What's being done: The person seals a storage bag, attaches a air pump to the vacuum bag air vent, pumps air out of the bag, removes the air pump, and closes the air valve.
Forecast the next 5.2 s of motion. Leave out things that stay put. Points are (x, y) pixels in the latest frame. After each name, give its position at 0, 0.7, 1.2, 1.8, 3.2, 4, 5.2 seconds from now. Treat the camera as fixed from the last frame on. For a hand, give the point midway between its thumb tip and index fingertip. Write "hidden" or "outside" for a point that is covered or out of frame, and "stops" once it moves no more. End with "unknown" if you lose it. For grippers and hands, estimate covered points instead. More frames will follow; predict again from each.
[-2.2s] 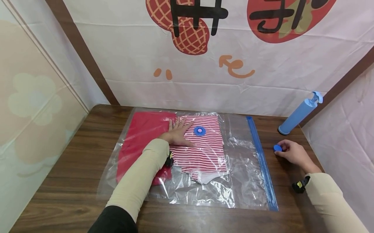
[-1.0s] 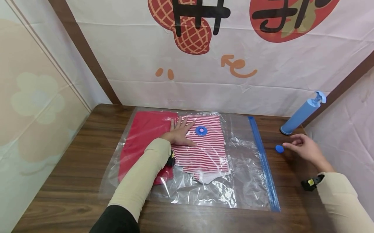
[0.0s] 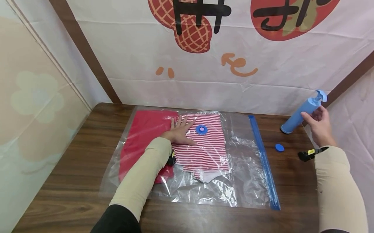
blue hand air pump: (303, 113) (300, 110) (283, 101) (259, 98) (208, 111) (206, 112) (205, 112)
right hand: (300, 108) (287, 103) (270, 95) (244, 93) (195, 106) (192, 109) (192, 108)

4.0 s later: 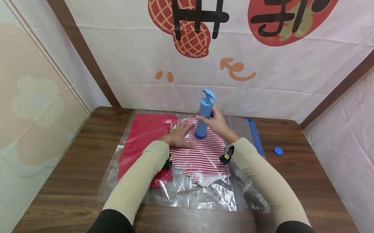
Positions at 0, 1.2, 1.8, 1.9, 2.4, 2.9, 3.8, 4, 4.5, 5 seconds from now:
left hand: (188, 135) (195, 125) (196, 124) (196, 124) (196, 124) (198, 122) stops
right hand: (191, 112) (191, 111) (199, 106) stops

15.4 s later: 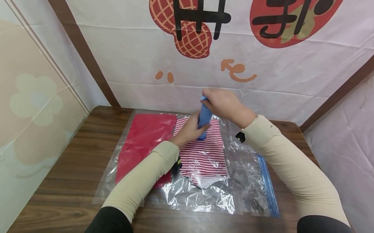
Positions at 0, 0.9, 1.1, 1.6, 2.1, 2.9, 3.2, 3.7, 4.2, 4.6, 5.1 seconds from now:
right hand: (198, 102) (200, 97) (200, 92) (203, 68) (204, 51) (203, 55) (202, 69) (199, 91) (198, 102) stops

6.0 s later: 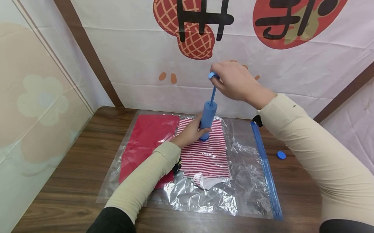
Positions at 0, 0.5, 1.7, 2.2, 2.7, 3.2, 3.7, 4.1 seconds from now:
right hand: (206, 78) (208, 56) (203, 69) (200, 95) (200, 101) (201, 101) (205, 85) (207, 66)

